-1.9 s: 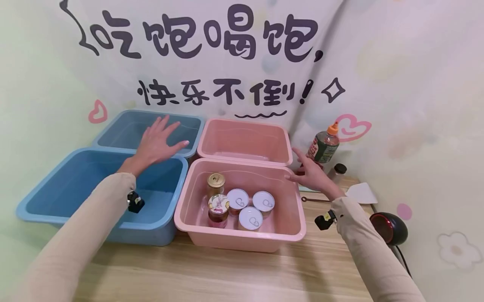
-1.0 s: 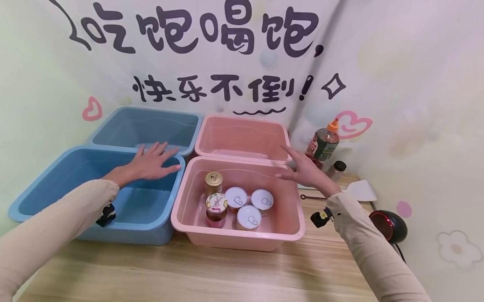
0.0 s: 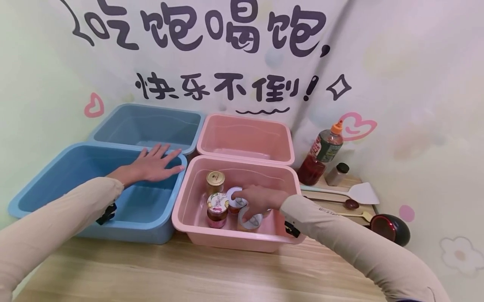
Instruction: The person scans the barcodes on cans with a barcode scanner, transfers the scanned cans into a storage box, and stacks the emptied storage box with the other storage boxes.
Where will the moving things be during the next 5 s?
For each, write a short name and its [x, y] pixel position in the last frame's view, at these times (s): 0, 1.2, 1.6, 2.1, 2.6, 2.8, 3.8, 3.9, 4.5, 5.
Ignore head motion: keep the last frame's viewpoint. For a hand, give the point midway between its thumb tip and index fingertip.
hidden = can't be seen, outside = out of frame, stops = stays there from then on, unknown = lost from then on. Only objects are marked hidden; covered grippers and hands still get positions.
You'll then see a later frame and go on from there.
yellow-label can with silver pull-tab lid: [250, 221] [248, 221] [249, 221] [249, 223] [249, 225] [249, 225] [248, 220] [247, 217] [257, 191] [293, 177]
right hand: [237, 210] [246, 215] [242, 217] [241, 220] [241, 227] [241, 227] [242, 218] [244, 217] [258, 192] [292, 177]

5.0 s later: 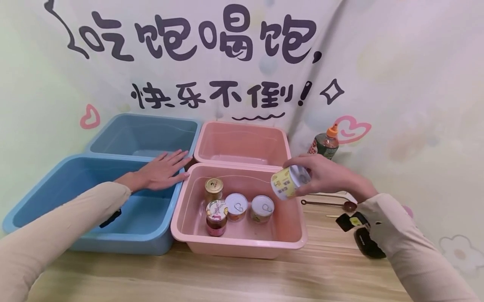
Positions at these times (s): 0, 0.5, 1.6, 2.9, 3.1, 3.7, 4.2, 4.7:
yellow-label can with silver pull-tab lid: [290, 181] [321, 189] [359, 227] [336, 189] [331, 184] [311, 166] [296, 153] [280, 147]
right hand: [289, 181] [319, 189] [355, 227] [331, 189] [327, 185] [309, 165] [293, 151] [277, 144]

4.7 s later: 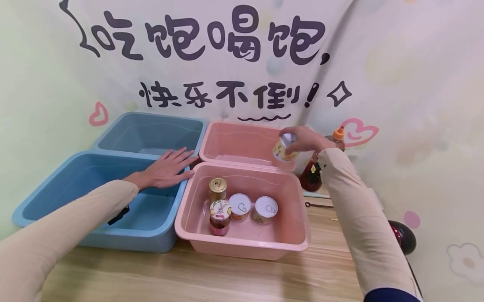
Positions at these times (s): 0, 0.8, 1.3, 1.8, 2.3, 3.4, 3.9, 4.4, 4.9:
yellow-label can with silver pull-tab lid: [285, 148] [265, 156] [265, 159] [267, 161] [267, 162] hidden hidden hidden hidden
right hand: [282, 145] [263, 155] [262, 161] [263, 164] [263, 165] [264, 161] [264, 153] [255, 167] [245, 193]

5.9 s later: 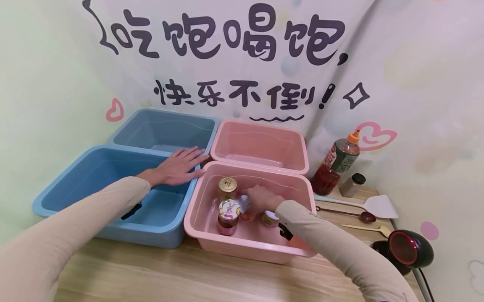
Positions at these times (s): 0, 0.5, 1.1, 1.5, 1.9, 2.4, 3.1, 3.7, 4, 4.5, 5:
orange-label can with silver pull-tab lid: [247, 208] [247, 209] [248, 210] [248, 208] [257, 199] [281, 193] [328, 196] [364, 213] [373, 223] [380, 232] [380, 226]
right hand: [240, 208] [239, 209] [243, 211] [242, 209] [251, 199] [279, 194] [327, 197] [361, 214] [370, 225] [380, 236] [379, 227]

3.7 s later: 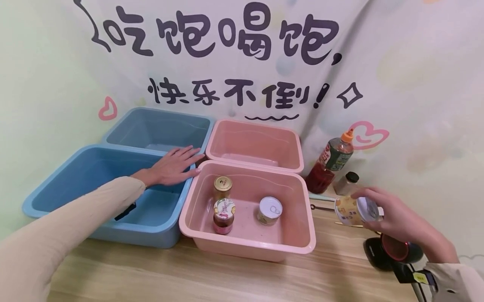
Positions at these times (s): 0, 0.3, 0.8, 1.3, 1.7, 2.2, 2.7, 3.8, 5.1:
orange-label can with silver pull-tab lid: [357, 211] [366, 221] [373, 230] [374, 223] [356, 193] [316, 159] [276, 147] [257, 156] [255, 160]
right hand: [354, 212] [364, 223] [373, 234] [372, 225] [354, 195] [314, 159] [275, 148] [255, 157] [252, 161]

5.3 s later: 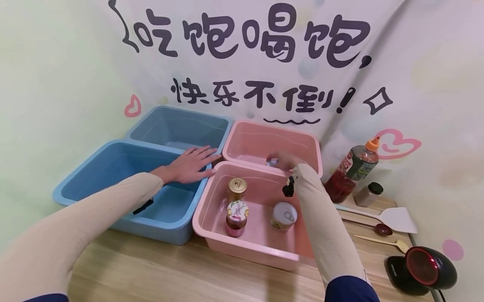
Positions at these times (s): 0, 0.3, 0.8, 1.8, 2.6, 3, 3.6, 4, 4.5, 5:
right hand: [269, 165] [272, 166] [275, 164] [279, 166] [272, 209] [275, 215] [277, 218] [274, 219] [270, 225] [274, 225]

